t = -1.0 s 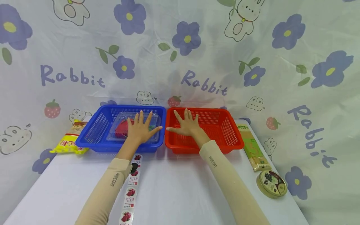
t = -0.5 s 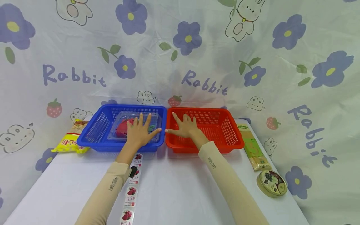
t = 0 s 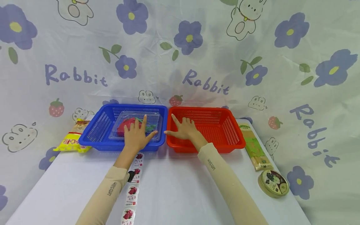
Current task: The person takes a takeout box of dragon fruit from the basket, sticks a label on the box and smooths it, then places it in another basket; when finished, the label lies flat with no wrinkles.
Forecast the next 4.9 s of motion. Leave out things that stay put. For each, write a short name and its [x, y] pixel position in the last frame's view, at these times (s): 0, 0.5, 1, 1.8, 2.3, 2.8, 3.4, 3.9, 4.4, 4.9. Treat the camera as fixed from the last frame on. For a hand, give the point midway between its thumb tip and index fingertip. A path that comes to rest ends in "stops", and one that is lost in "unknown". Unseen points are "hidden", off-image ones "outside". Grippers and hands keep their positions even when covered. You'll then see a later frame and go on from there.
left hand: [147, 124] [145, 125] [141, 128] [133, 132] [130, 137] [122, 140] stops

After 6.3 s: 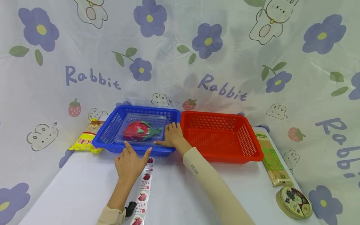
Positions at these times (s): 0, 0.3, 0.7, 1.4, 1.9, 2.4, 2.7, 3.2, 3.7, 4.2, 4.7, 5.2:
clear plastic takeout box with dragon fruit: [142, 129] [140, 129] [138, 128] [133, 127] [132, 127] [133, 125] [133, 126] [133, 125] [133, 125] [134, 125] stops
right hand: [157, 135] [155, 135] [152, 134] [148, 133] [147, 132] [146, 129] [146, 128] [146, 125] [148, 124] [149, 126] [152, 126] [154, 125]

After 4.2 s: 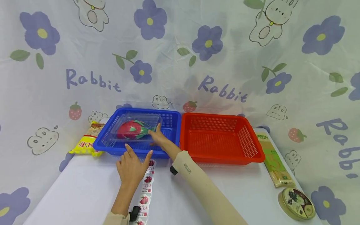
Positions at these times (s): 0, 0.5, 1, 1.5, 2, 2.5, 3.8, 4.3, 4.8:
clear plastic takeout box with dragon fruit: [134, 128] [136, 128] [137, 127] [139, 127] [140, 124] [141, 122] [142, 124] [143, 125] [145, 125]
right hand: [150, 128] [153, 128] [155, 127] [156, 128] [158, 125] [160, 124] [163, 126] [164, 127] [167, 127]

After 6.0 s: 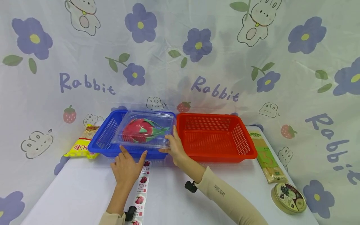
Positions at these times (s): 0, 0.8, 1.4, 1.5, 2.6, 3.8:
clear plastic takeout box with dragon fruit: [144, 129] [147, 130] [149, 131] [149, 131] [155, 134] [159, 139]
left hand: [128, 151] [128, 151] [128, 150] [128, 151] [129, 152] [131, 144]
right hand: [166, 131] [170, 131] [173, 132] [173, 132] [180, 136] [185, 141]

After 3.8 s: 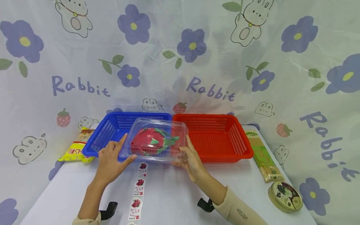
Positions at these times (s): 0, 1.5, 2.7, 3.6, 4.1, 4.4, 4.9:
clear plastic takeout box with dragon fruit: [155, 141] [158, 148] [163, 150] [166, 155] [167, 158] [168, 159] [169, 162]
left hand: [126, 146] [130, 152] [136, 154] [140, 161] [140, 164] [141, 165] [141, 168]
right hand: [180, 142] [182, 149] [189, 152] [193, 157] [195, 159] [195, 160] [196, 163]

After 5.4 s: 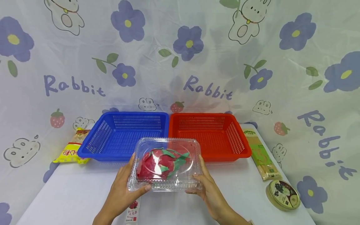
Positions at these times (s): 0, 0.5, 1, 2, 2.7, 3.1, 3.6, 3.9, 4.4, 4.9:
clear plastic takeout box with dragon fruit: [166, 164] [167, 164] [168, 166] [171, 172] [171, 175] [172, 176] [173, 177] [173, 178] [173, 182] [173, 186]
left hand: [138, 171] [139, 171] [140, 173] [142, 180] [143, 184] [144, 185] [146, 186] [146, 186] [146, 190] [145, 194]
right hand: [194, 164] [195, 164] [197, 165] [199, 172] [200, 176] [200, 177] [201, 179] [200, 180] [200, 183] [200, 188]

